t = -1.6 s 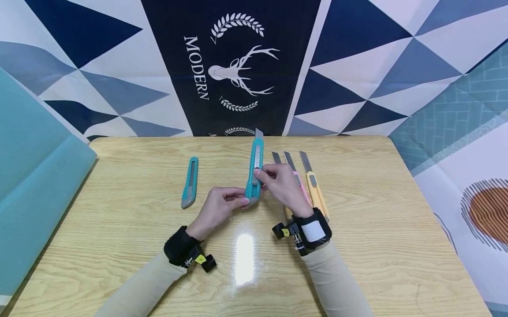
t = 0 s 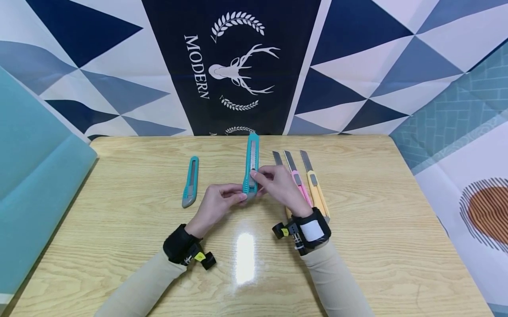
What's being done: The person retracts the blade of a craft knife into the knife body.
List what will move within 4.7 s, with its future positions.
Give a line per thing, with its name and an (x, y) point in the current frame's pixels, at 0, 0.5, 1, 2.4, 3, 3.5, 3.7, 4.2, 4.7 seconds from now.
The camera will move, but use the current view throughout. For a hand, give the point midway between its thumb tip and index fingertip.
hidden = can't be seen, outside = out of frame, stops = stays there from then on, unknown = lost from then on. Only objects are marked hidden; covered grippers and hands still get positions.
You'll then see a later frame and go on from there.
teal craft knife: (252, 166) (252, 166) (251, 165) (249, 168) (235, 178) (222, 176) (222, 180) (219, 180) (215, 181)
left hand: (255, 193) (255, 193) (253, 191) (252, 188) (242, 180) (228, 177) (227, 180) (222, 182) (217, 181)
right hand: (259, 176) (259, 176) (257, 178) (258, 175) (247, 183) (255, 178) (256, 178) (255, 178) (267, 171)

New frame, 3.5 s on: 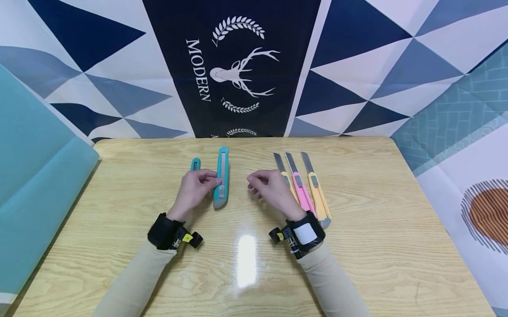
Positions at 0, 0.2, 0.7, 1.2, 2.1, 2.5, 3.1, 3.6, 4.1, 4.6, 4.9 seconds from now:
teal craft knife: (222, 178) (223, 181) (220, 182) (217, 183) (215, 184) (212, 173) stops
yellow craft knife: (289, 185) (289, 185) (289, 185) (289, 185) (289, 185) (288, 199) (282, 189) (280, 189) (281, 200) (276, 199) (270, 192)
pink craft knife: (303, 195) (303, 195) (303, 195) (303, 195) (303, 195) (303, 195) (283, 164) stops
left hand: (229, 179) (228, 181) (223, 183) (218, 182) (215, 178) (238, 175) (246, 184) (247, 185) (248, 187) (253, 195) (259, 199)
right hand: (256, 179) (256, 179) (256, 179) (268, 172) (293, 163) (293, 175) (296, 187) (293, 190) (287, 192) (280, 184) (276, 176)

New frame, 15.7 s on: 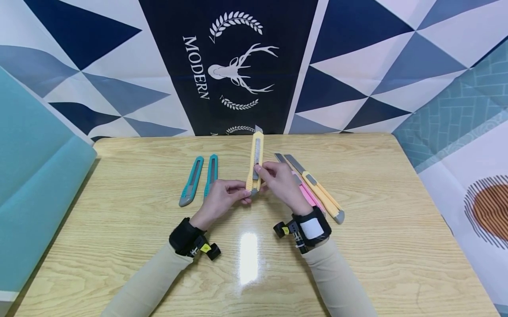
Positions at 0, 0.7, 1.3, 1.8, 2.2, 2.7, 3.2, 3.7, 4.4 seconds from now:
left hand: (259, 190) (260, 191) (259, 190) (259, 189) (256, 187) stops

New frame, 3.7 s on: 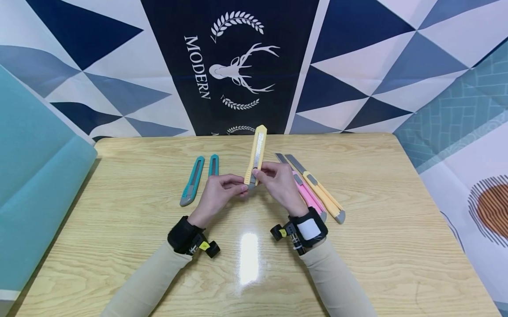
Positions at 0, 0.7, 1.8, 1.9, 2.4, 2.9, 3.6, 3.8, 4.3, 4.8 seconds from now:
yellow craft knife: (256, 157) (256, 158) (252, 180) (252, 180) (243, 181) (241, 180) (237, 182) (236, 182) (236, 182) (238, 178)
left hand: (255, 185) (255, 185) (245, 161) (245, 159) (243, 160) (243, 162) (241, 167) (240, 167) (236, 168) (250, 167)
right hand: (261, 171) (261, 168) (249, 182) (248, 184) (249, 184) (249, 185) (247, 188) (247, 188) (248, 188) (270, 172)

